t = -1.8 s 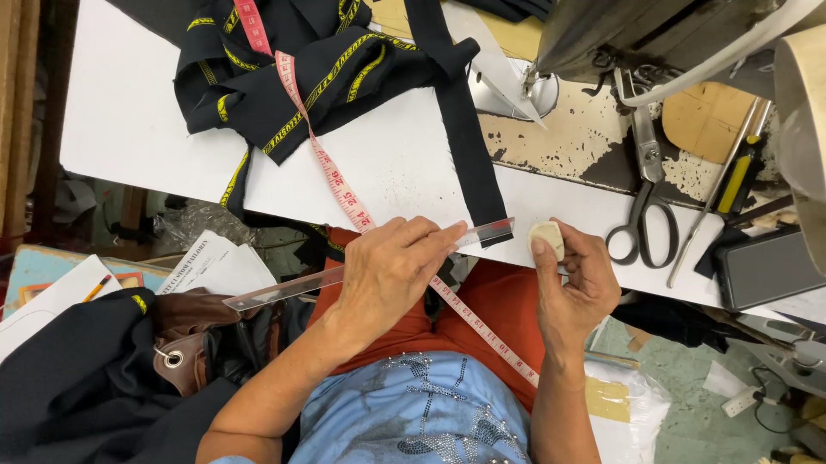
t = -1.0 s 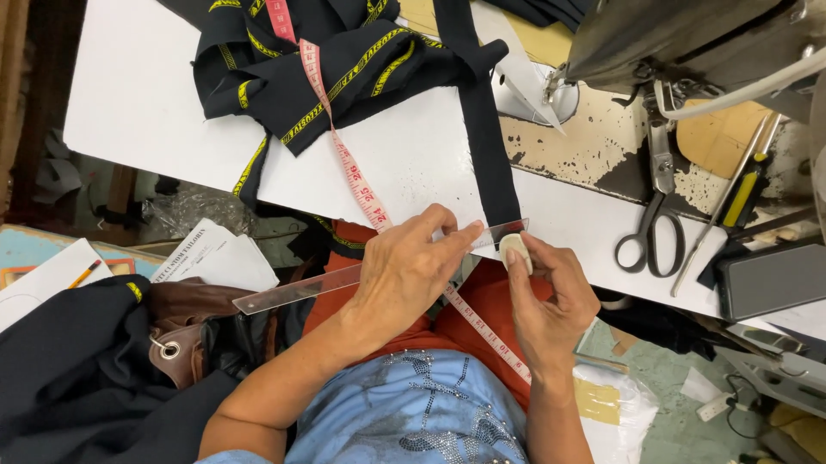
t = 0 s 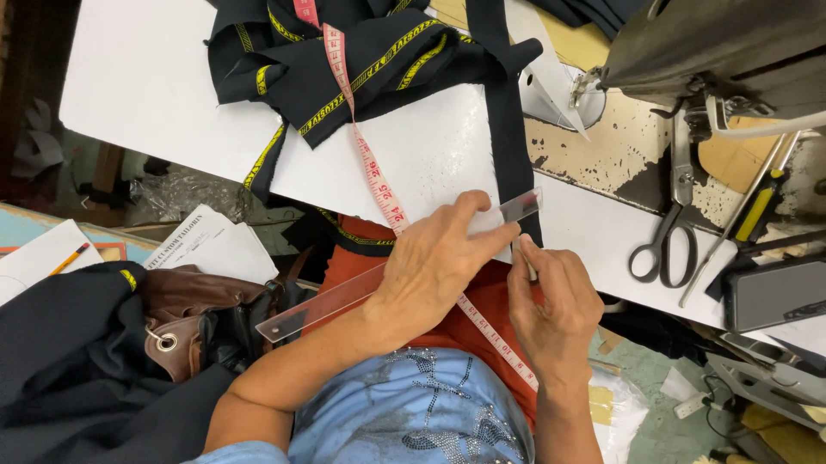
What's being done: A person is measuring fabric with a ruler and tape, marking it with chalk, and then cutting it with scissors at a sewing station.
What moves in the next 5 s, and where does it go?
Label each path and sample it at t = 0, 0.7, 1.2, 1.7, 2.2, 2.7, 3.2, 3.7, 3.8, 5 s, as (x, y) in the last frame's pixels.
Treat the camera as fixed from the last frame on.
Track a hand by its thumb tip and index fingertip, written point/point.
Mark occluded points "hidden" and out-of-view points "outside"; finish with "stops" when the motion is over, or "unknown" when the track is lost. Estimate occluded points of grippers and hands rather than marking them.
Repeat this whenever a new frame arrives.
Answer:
clear plastic ruler: (377, 277) (380, 276) (325, 271) (364, 246) (369, 241) stops
white tailor's chalk: (520, 253) (578, 278) (522, 258) (546, 310) (549, 308) (549, 307) (547, 307) (548, 304) (549, 304) (528, 219)
left hand: (486, 233)/(509, 227) (481, 222)/(518, 212) (443, 206)/(459, 181) (480, 216)/(503, 202) (486, 213)/(508, 196) (485, 212)/(507, 197) (481, 212)/(503, 197) (480, 209)/(503, 196) (481, 208)/(503, 197) (482, 212)/(500, 203)
right hand: (525, 254)/(522, 243) (572, 273)/(578, 267) (517, 259)/(515, 255) (548, 313)/(542, 310) (550, 312)/(543, 309) (550, 310)/(543, 306) (545, 310)/(543, 307) (547, 307)/(547, 305) (550, 309)/(548, 307) (528, 222)/(535, 207)

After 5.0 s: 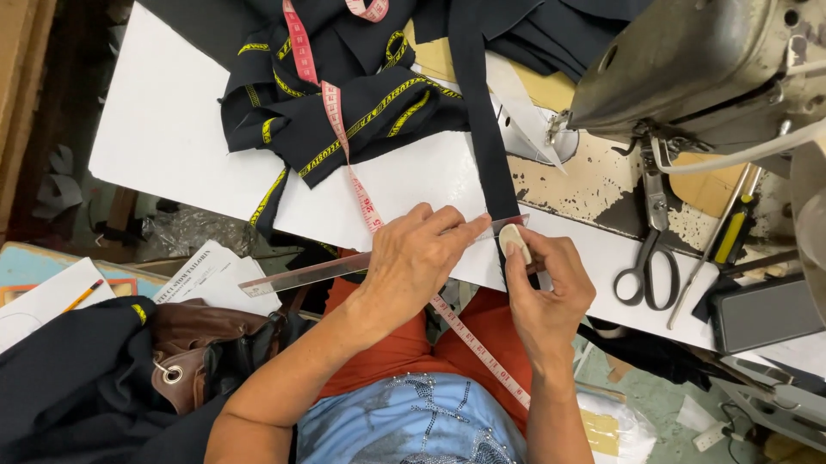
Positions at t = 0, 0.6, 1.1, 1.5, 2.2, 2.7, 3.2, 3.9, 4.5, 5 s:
clear plastic ruler: (363, 262) (362, 262) (374, 272) (376, 271) (453, 200) (348, 288) (357, 278) (359, 277) stops
white tailor's chalk: (512, 240) (510, 243) (509, 244) (511, 251) (489, 233) (526, 339) (528, 339) (528, 338) (546, 326) (518, 254)
long black fabric strip: (488, 148) (488, 148) (488, 148) (488, 148) (482, 149) (502, 187) (510, 195) (513, 196) (518, 199) (494, 186)
left hand: (468, 233)/(485, 225) (467, 233)/(485, 223) (473, 215)/(486, 219) (471, 220)/(488, 221) (428, 218)/(440, 186) (463, 253)/(480, 235) (472, 247)/(488, 232) stops
right hand: (512, 242)/(518, 228) (513, 246)/(514, 231) (510, 247)/(508, 231) (509, 254)/(501, 241) (484, 235)/(481, 212) (531, 342)/(525, 339) (533, 342)/(525, 338) (534, 343)/(526, 336) (550, 333)/(549, 328) (519, 251)/(522, 243)

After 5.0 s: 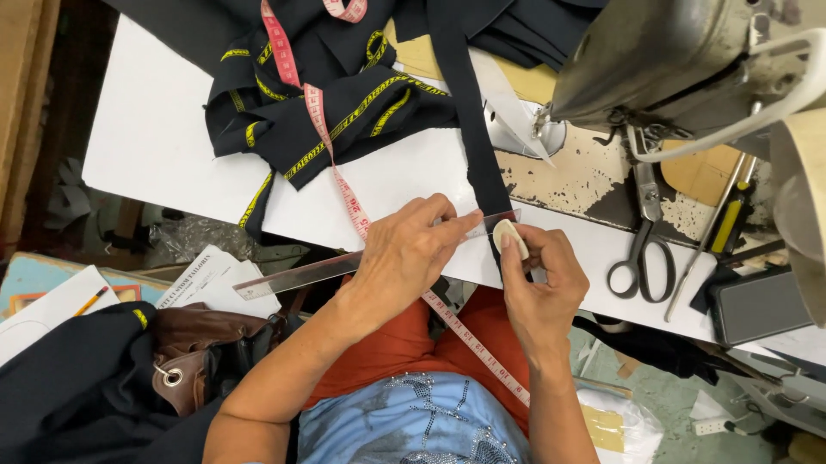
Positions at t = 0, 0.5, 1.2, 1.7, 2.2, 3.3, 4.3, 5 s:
clear plastic ruler: (355, 260) (354, 259) (359, 260) (363, 265) (408, 175) (334, 256) (337, 257) (316, 242)
white tailor's chalk: (508, 237) (504, 238) (501, 237) (543, 241) (488, 258) (510, 319) (511, 317) (490, 273)
left hand: (458, 230)/(479, 221) (455, 227)/(476, 218) (457, 204)/(484, 204) (459, 206)/(481, 208) (387, 204)/(393, 168) (448, 224)/(466, 209) (448, 222)/(466, 207) (429, 202)/(449, 188)
right hand: (510, 234)/(513, 226) (506, 233)/(506, 228) (502, 234)/(497, 230) (541, 235)/(542, 229) (487, 256)/(485, 254) (515, 321)/(509, 316) (517, 321)/(510, 318) (490, 273)/(486, 268)

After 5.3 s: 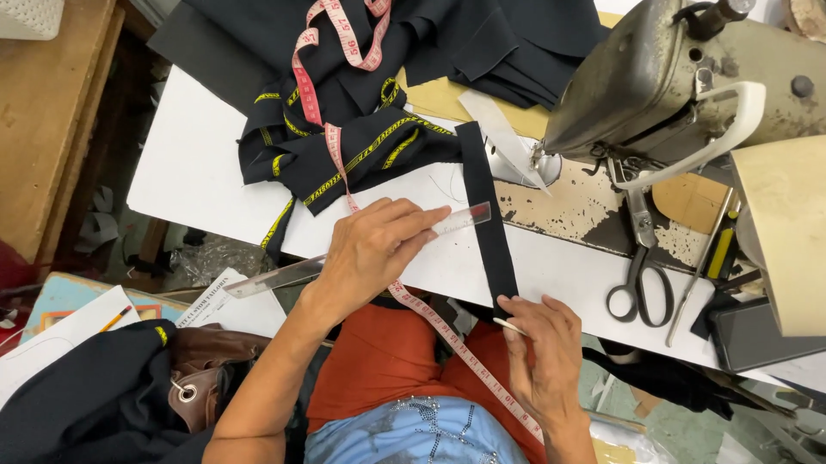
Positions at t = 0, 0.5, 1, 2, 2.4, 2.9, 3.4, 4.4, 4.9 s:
clear plastic ruler: (320, 264) (338, 251) (340, 248) (343, 247) (346, 246) (453, 218) (400, 174) (401, 226) (228, 175)
white tailor's chalk: (510, 326) (512, 329) (511, 327) (510, 327) (513, 328) (516, 320) (509, 284) (525, 275) (593, 263)
long black fabric strip: (493, 245) (494, 248) (493, 247) (493, 247) (496, 247) (497, 247) (500, 246) (490, 251) (543, 247)
pink measuring tape: (351, 202) (351, 202) (351, 202) (351, 202) (351, 202) (351, 202) (351, 202) (388, 287) (386, 202)
left hand: (430, 228)/(445, 210) (444, 224)/(461, 208) (446, 222)/(464, 207) (448, 222)/(464, 206) (447, 223)/(466, 206) (432, 241)/(441, 210) (387, 204)/(374, 180) (389, 257)/(376, 254) (347, 107)/(363, 90)
right hand: (513, 327)/(510, 325) (513, 331)/(510, 326) (514, 330)/(509, 326) (515, 330)/(510, 329) (514, 330)/(509, 324) (517, 322)/(511, 313) (504, 287)/(503, 281) (527, 274)/(527, 271) (604, 264)/(608, 261)

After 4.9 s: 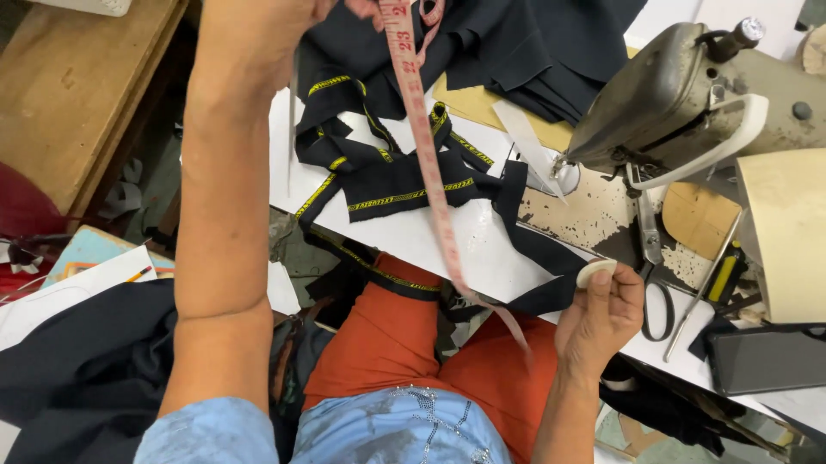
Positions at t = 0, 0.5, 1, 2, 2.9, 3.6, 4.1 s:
clear plastic ruler: (292, 122) (74, 258) (469, 411) (248, 282) hidden (501, 229) (500, 252)
white tailor's chalk: (595, 271) (597, 271) (598, 261) (601, 266) (599, 274) (561, 260) (539, 247)
long black fabric strip: (549, 254) (553, 257) (562, 261) (560, 266) (564, 277) (534, 286) (506, 275)
pink measuring tape: (426, 155) (163, 116) (319, 317) (390, 376) stops
black fabric offcut with yellow lettered edge: (381, 168) (381, 168) (381, 168) (359, 176) (324, 94) (338, 93) (338, 93)
left hand: (399, 80)/(416, 66) (376, 178)/(400, 160) (400, 423)/(435, 394) (366, 211)/(338, 169) outside (482, 259)/(478, 245) (514, 302)/(494, 266)
right hand: (605, 272)/(609, 270) (611, 271)/(612, 269) (606, 260)/(612, 255) (606, 262)/(601, 256) (604, 270)/(603, 267) (569, 257)/(571, 254) (552, 240)/(544, 236)

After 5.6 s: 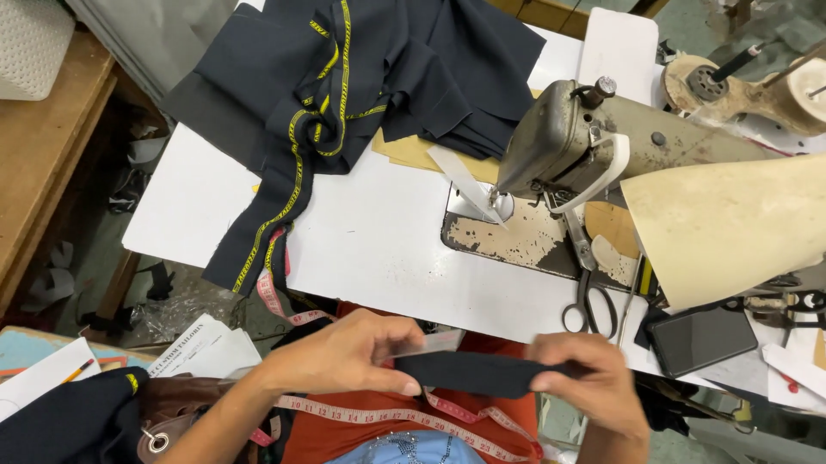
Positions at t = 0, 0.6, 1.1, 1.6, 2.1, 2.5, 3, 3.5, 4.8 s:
clear plastic ruler: (436, 343) (242, 168) (432, 246) (471, 258) (476, 265) (471, 259) (470, 262) stops
long black fabric strip: (478, 374) (453, 240) (456, 265) (406, 235) stops
black fabric offcut with yellow lettered edge: (297, 142) (297, 142) (297, 142) (297, 142) (297, 142) (297, 142) (297, 142) (219, 151) outside
large piece of dark fabric: (419, 71) (419, 71) (419, 71) (419, 71) (407, 42) (419, 41) (394, 54) (382, 63) (382, 63)
left hand: (417, 391)/(418, 370) (366, 151)/(354, 137) (451, 178)/(454, 187) (435, 164)/(435, 157) (506, 96)/(480, 30) (507, 113)/(485, 66) (397, 103)/(383, 56) (223, 103)/(223, 98) outside
right hand: (534, 387)/(534, 379) (521, 294)/(523, 288) (485, 309)/(471, 281) (464, 286)/(464, 287) (471, 289)/(471, 291) stops

